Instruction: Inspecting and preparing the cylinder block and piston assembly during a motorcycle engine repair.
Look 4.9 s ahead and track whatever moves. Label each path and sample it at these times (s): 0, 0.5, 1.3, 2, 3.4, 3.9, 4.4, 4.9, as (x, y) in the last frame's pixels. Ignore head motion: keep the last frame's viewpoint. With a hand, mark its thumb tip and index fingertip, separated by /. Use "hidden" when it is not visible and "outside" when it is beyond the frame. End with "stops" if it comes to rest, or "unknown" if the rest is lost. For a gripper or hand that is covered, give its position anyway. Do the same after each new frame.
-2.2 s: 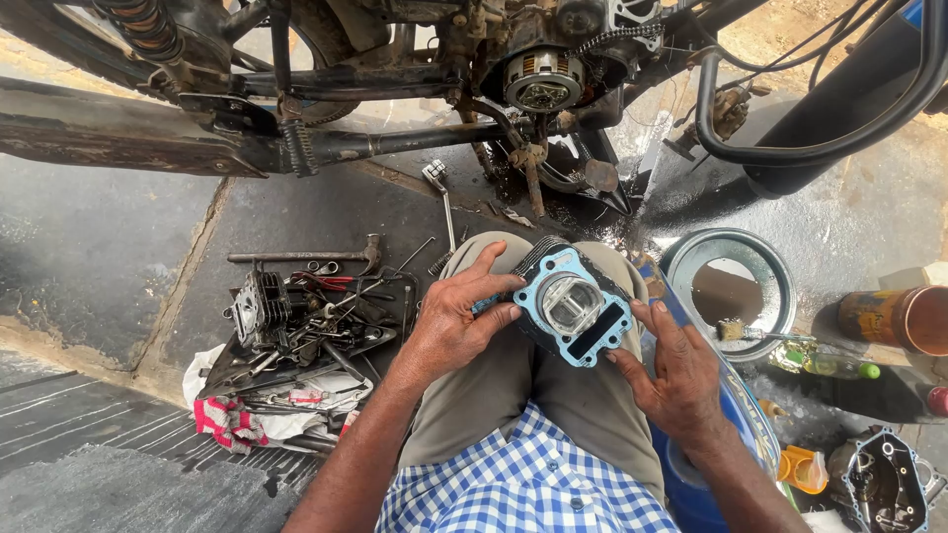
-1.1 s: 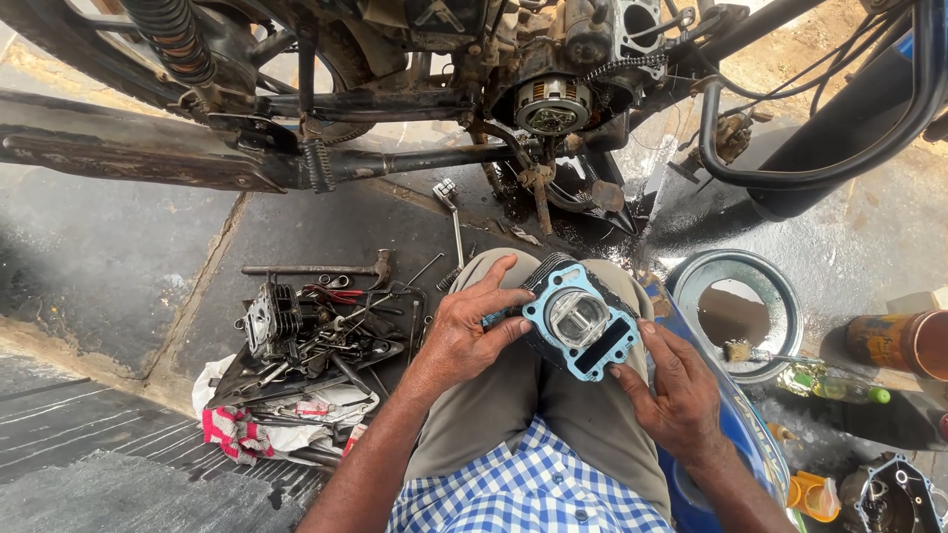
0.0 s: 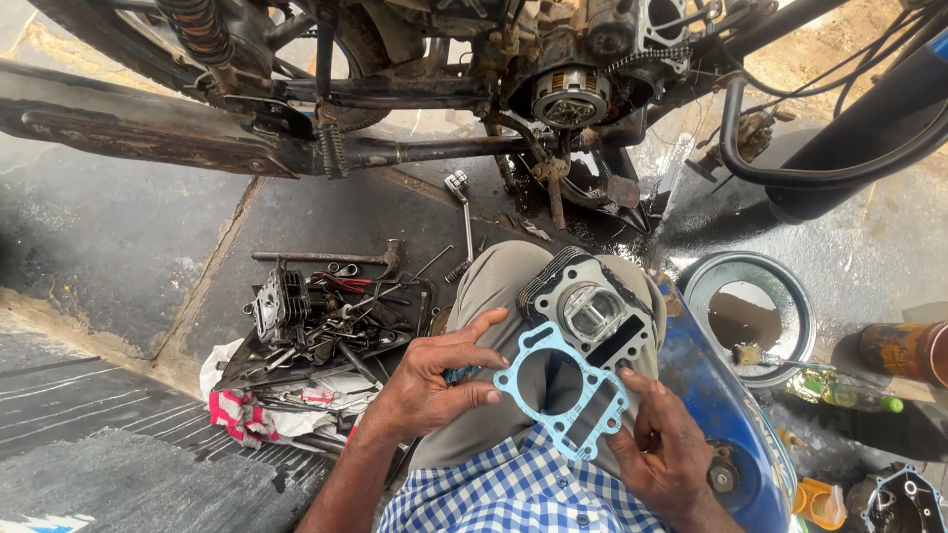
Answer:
light blue cylinder gasket: (560, 391) (526, 394) stops
small blue sealant tube: (459, 373) (442, 392) (533, 432) (544, 404) (487, 351) stops
left hand: (497, 406)/(501, 373) (470, 416)/(480, 376) (533, 455)/(511, 344) (538, 418)/(543, 409) (489, 360)/(498, 362) (489, 359)/(498, 359) stops
right hand: (611, 429)/(653, 378) (620, 426)/(643, 376) (546, 449)/(554, 380) (563, 441)/(554, 391) (545, 375)/(547, 312) (577, 396)/(573, 340) (545, 375)/(546, 309) (614, 385)/(620, 321)

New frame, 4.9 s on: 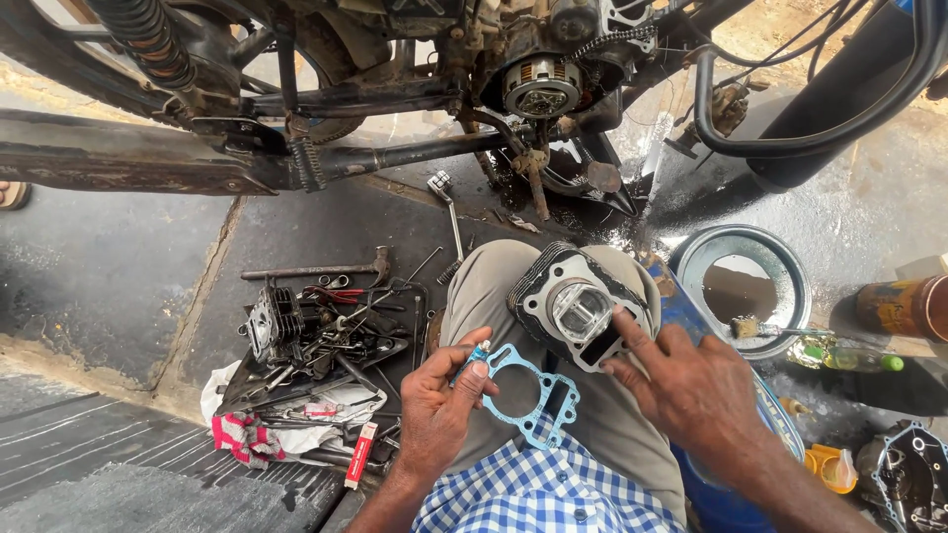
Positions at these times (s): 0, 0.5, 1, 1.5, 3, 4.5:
small blue sealant tube: (477, 357) (470, 351) (454, 347) (453, 348) (477, 353) (547, 391)
left hand: (478, 366)/(486, 363) (472, 362)/(480, 360) (456, 358)/(464, 356) (456, 359)/(463, 356) (476, 363)/(482, 357) (546, 403)/(548, 395)
right hand: (609, 380)/(612, 316) (564, 405)/(566, 340) (606, 397)/(589, 334) (570, 413)/(578, 345) (529, 392)/(541, 308) (572, 443)/(560, 378)

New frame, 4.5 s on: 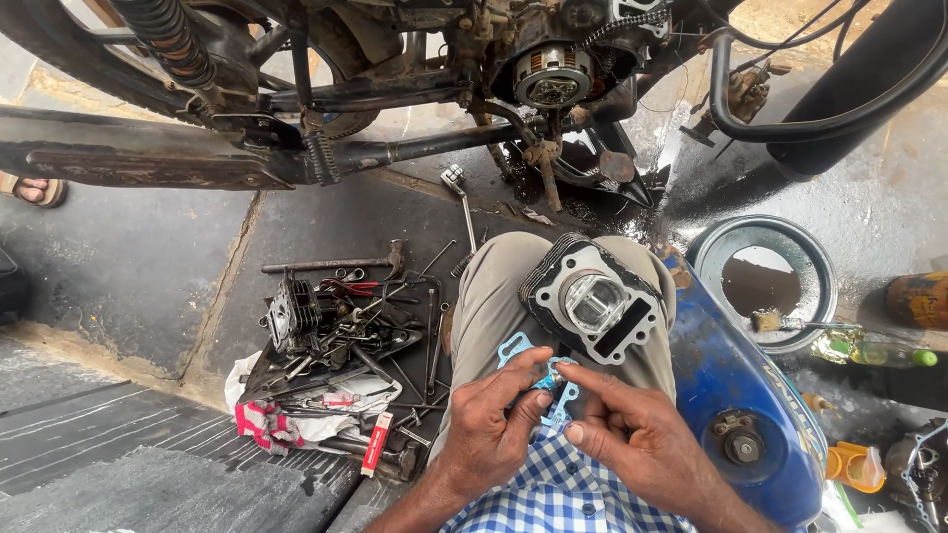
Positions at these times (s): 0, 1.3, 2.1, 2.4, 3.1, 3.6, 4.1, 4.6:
right hand: (573, 434)/(562, 370) (601, 251)/(532, 321) (672, 275)/(566, 294) (698, 266)/(587, 296) (634, 271)/(543, 295) (598, 295)/(542, 329) (668, 279)/(580, 277) (698, 292)/(600, 277)

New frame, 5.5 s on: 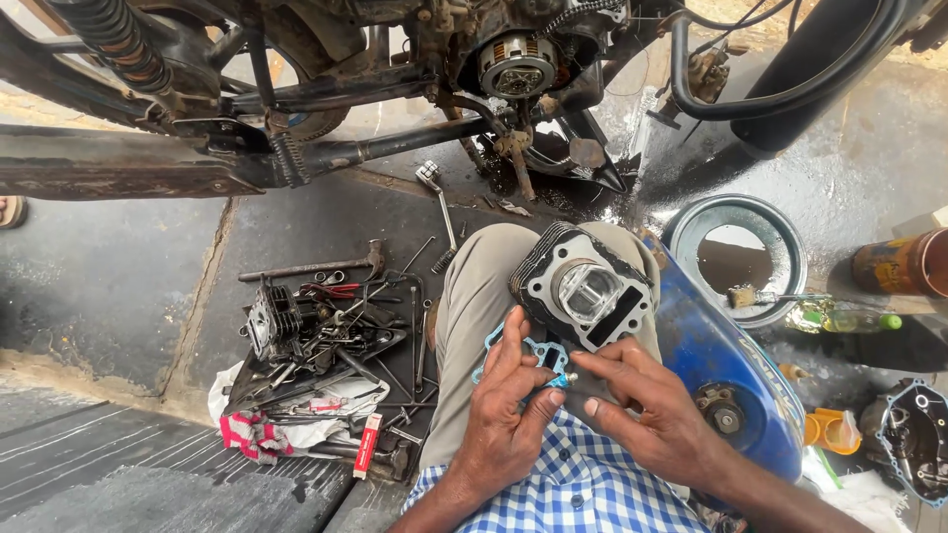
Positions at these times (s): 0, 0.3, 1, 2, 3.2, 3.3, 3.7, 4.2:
right hand: (594, 408)/(579, 357) (590, 419)/(573, 366) (646, 272)/(593, 262) (664, 257)/(585, 260) (607, 370)/(576, 325) (602, 372)/(573, 325) (654, 328)/(625, 280) (624, 402)/(587, 354)

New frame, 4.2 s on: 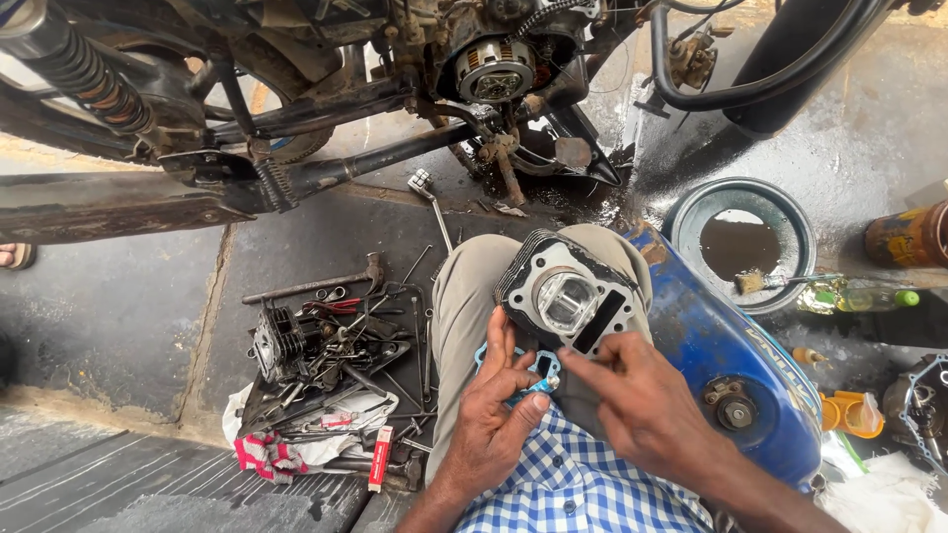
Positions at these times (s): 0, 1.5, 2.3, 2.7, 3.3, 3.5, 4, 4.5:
right hand: (608, 401)/(566, 354) (651, 305)/(604, 286) (637, 377)/(606, 325) (614, 404)/(583, 355) (637, 369)/(609, 320) (651, 350)/(624, 297) (636, 357)/(598, 296) (584, 376)/(551, 337)

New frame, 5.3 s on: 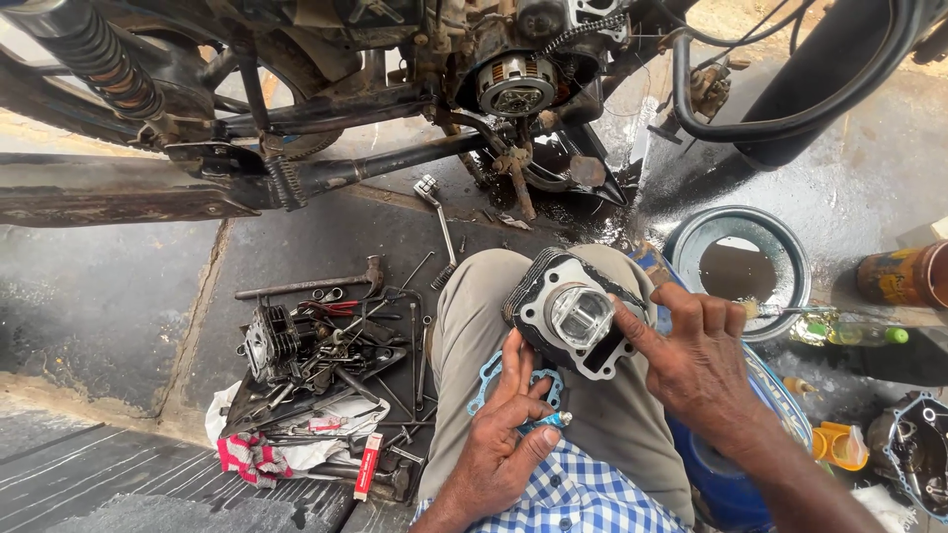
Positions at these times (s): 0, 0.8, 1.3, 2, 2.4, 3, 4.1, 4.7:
light blue cylinder gasket: (518, 388) (518, 388) (518, 388) (518, 388) (518, 388) (525, 399) (607, 334) (604, 325)
small blue sealant tube: (550, 422) (533, 442) (532, 443) (503, 429) (477, 422) (431, 391) (514, 399) (531, 401)
left hand: (551, 427)/(556, 420) (532, 447)/(537, 440) (532, 449)/(537, 442) (500, 439)/(521, 433) (474, 433)/(494, 420) (430, 402)/(440, 390) (515, 415)/(519, 395) (538, 416)/(538, 403)
right hand: (663, 344)/(613, 307) (625, 273)/(528, 298) (598, 284)/(535, 323) (534, 417)/(569, 335) (569, 427)/(573, 345) (562, 421)/(556, 393) (669, 331)/(668, 295) (665, 312)/(667, 283)

